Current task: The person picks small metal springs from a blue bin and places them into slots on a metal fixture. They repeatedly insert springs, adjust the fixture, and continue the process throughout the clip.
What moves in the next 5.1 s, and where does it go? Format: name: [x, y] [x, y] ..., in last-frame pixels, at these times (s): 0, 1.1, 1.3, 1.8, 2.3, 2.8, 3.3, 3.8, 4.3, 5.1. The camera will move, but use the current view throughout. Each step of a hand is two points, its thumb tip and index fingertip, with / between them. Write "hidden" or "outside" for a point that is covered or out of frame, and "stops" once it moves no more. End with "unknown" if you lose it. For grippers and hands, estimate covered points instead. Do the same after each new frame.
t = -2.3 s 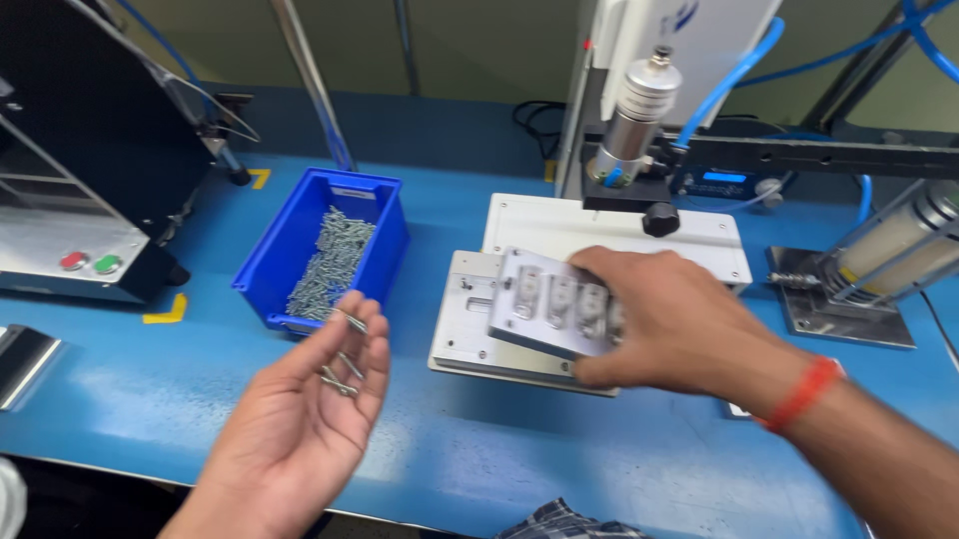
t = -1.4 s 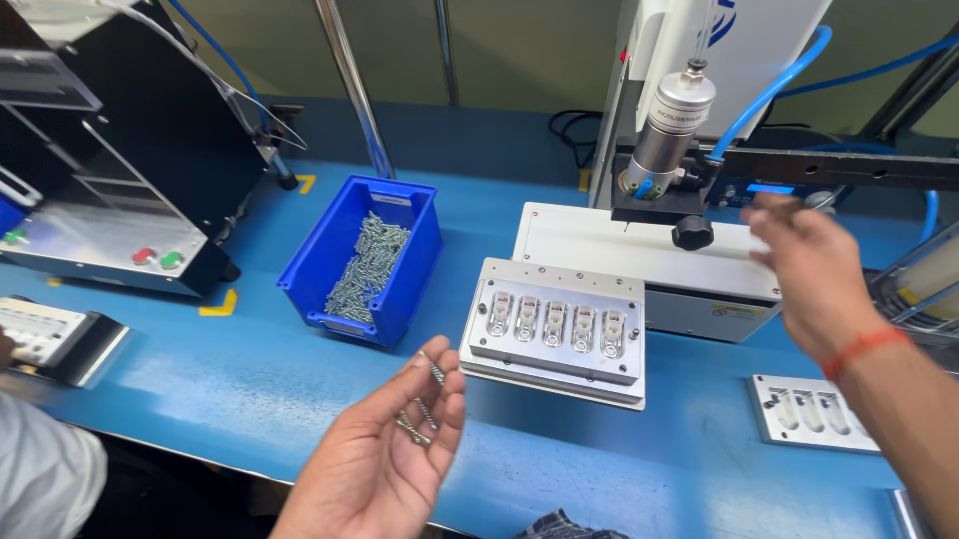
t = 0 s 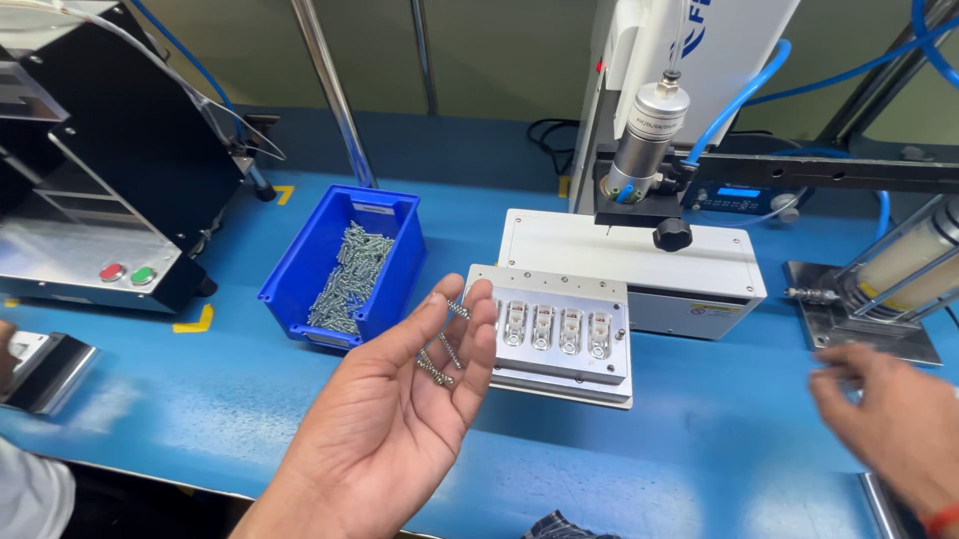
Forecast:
empty metal five-slot fixture plate: [854, 395] [931, 395] stops
bunch of small metal springs: [445, 347] [506, 428] [489, 406] [429, 332] [444, 326] [367, 296] [365, 307] [363, 317] [362, 326] [471, 426]
small metal spring: hidden [546, 374] [551, 361] [613, 382] [641, 377] [640, 375] [647, 384] [677, 400] [686, 313] [717, 306]
left hand: [432, 300]/[460, 290] [528, 366]/[554, 378] [491, 353]/[518, 357] [413, 300]/[443, 288] [413, 280]/[461, 278] [342, 244]/[368, 257] [363, 307]/[368, 299] [365, 310]/[373, 302] [361, 293]/[358, 298] [461, 380]/[495, 388]
right hand: [808, 380]/[818, 356] [560, 377]/[550, 362] [576, 368]/[573, 349] [643, 402]/[651, 390] [669, 398]/[679, 388] [671, 394]/[682, 387] [671, 402]/[685, 390] [708, 427]/[721, 412] [713, 321]/[715, 305] [753, 318]/[746, 311]

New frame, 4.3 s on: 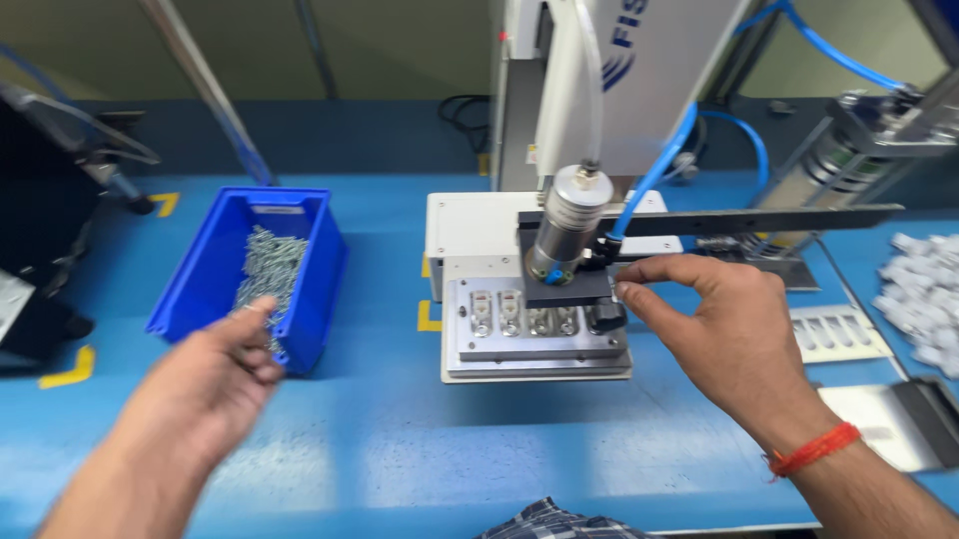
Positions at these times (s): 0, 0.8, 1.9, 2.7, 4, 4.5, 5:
bunch of small metal springs: [273, 344] [407, 438] [394, 394] [374, 416] [423, 370] [423, 372] [481, 406]
small metal spring: [607, 289] [634, 278] hidden [652, 269] [655, 290] [632, 304] hidden
left hand: [266, 307]/[264, 313] [390, 391]/[428, 393] [374, 371]/[420, 393] [365, 367]/[408, 388] [422, 368]/[453, 394] [423, 371]/[454, 395] [531, 386]/[555, 413]
right hand: [632, 295]/[632, 278] [666, 285]/[659, 279] [622, 307]/[624, 296] [676, 268]/[670, 270] [672, 300]/[684, 292] [646, 315]/[654, 303] [571, 373]/[557, 351]

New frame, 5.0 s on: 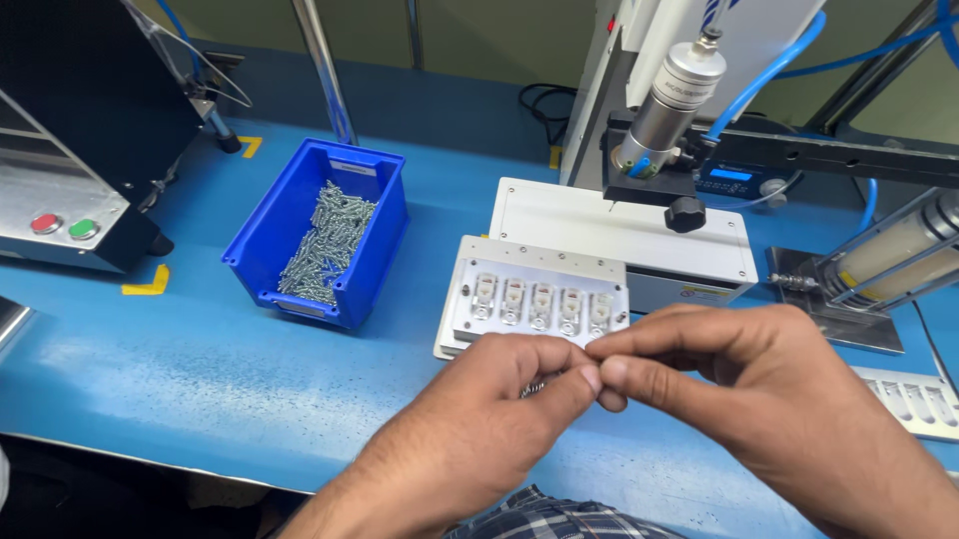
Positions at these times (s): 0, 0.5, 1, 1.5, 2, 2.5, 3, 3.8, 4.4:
bunch of small metal springs: [532, 388] [462, 371] [447, 402] [486, 355] [484, 323] [475, 328] [458, 327] [432, 357] [413, 380]
small metal spring: [593, 364] [583, 289] [564, 304] hidden hidden hidden hidden hidden hidden
small metal spring: hidden hidden hidden [504, 347] [525, 313] [541, 285] [539, 294] hidden hidden
small metal spring: hidden hidden hidden hidden hidden hidden hidden [499, 328] [504, 278]
left hand: [589, 376]/[606, 410] [494, 326]/[492, 341] [462, 374]/[483, 361] [509, 366]/[520, 308] [500, 317]/[520, 317] [471, 324]/[498, 333] [456, 329]/[480, 343] [493, 323]/[504, 357] [430, 321]/[453, 333]
right hand: [627, 373]/[612, 351] [608, 299]/[608, 285] [571, 305]/[569, 280] [522, 358]/[508, 348] [549, 310]/[538, 316] [554, 291]/[557, 280] [547, 299]/[555, 290] [511, 336]/[507, 322] [523, 283]/[525, 271]

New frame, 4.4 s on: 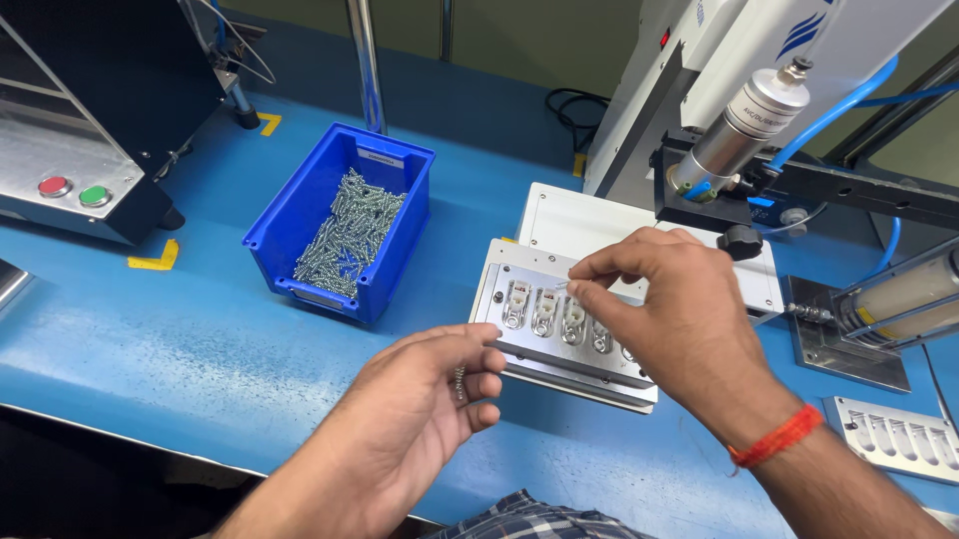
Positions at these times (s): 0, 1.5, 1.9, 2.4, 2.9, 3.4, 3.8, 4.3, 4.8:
metal five-slot fixture plate loaded with parts: [571, 320] [571, 320] [571, 320] [571, 320] [591, 323] [609, 322] [622, 323] [337, 214] [316, 223]
bunch of small metal springs: [460, 383] [510, 304] hidden hidden hidden hidden hidden hidden hidden
small metal spring: hidden hidden hidden [501, 341] [712, 371] [726, 413] [718, 410] [718, 436] [684, 430]
left hand: [485, 324]/[502, 338] [530, 321]/[550, 332] [461, 331]/[499, 338] [496, 352]/[521, 334] [571, 391]/[579, 282] [581, 374]/[580, 293] [582, 374]/[581, 296] [316, 255]/[361, 167] [288, 255]/[332, 187]
right hand: [578, 294]/[580, 281] [545, 278]/[521, 317] [538, 290]/[544, 283] [538, 345]/[522, 327] [745, 383]/[730, 380] [766, 429]/[746, 424] [758, 426]/[740, 421] [756, 443]/[740, 440] [726, 440]/[709, 437]

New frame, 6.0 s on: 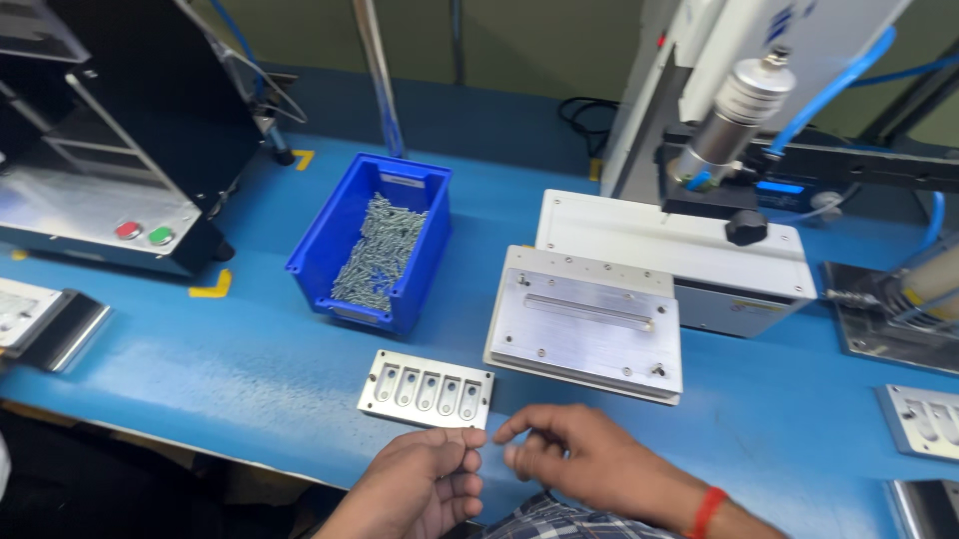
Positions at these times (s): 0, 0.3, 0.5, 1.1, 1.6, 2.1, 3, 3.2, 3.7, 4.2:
empty metal five-slot fixture plate: [926, 422] [944, 422] [957, 422] outside outside stops
empty metal five-slot fixture plate: [427, 392] [429, 393] [448, 396] [842, 417] [851, 417] stops
left hand: [462, 445]/[486, 443] [420, 445]/[446, 435] [400, 424]/[425, 416] [376, 328]/[389, 311] [396, 274]/[405, 248] [394, 258]/[397, 257] [367, 233]/[381, 225] [368, 234]/[379, 230] [355, 230]/[374, 224] [350, 228]/[369, 213]
right hand: [508, 463]/[496, 440] [497, 475]/[476, 409] [525, 462]/[511, 412] [873, 477]/[888, 444] [702, 538]/[770, 486] [702, 537]/[766, 485] stops

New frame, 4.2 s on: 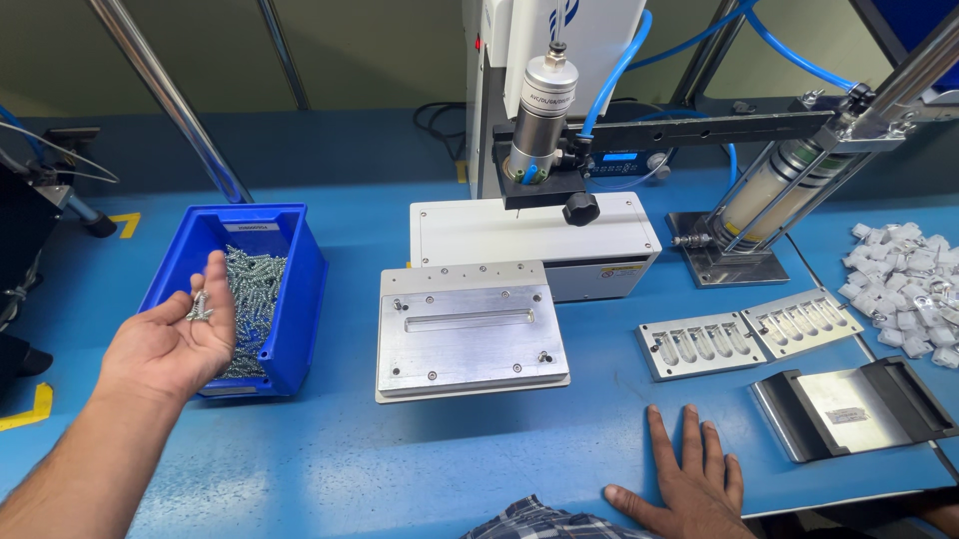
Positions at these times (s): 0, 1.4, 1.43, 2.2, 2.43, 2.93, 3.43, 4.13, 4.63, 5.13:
metal five-slot fixture plate loaded with parts: hidden hidden hidden [875, 403] [875, 403] [875, 403] [838, 376] [473, 316] stops
bunch of small metal springs: [199, 308] [201, 322] [200, 327] [243, 360] [231, 351] [195, 323] [186, 390] [281, 469] [293, 463] [355, 506]
left hand: [185, 291]/[204, 269] [193, 291]/[209, 286] [198, 292]/[211, 292] [245, 342]/[219, 349] [209, 295]/[214, 317] [175, 293]/[195, 292] [183, 377]/[196, 379] [264, 452]/[286, 466] [271, 443]/[293, 461] [333, 459]/[364, 498]
right hand: [615, 487]/[655, 422] [615, 487]/[654, 423] [615, 487]/[655, 423] [614, 489]/[653, 423] [612, 494]/[649, 418] [828, 455]/[826, 354] [758, 378]/[784, 298] [504, 382]/[488, 286] [553, 388]/[548, 270] [592, 82]/[572, 94]

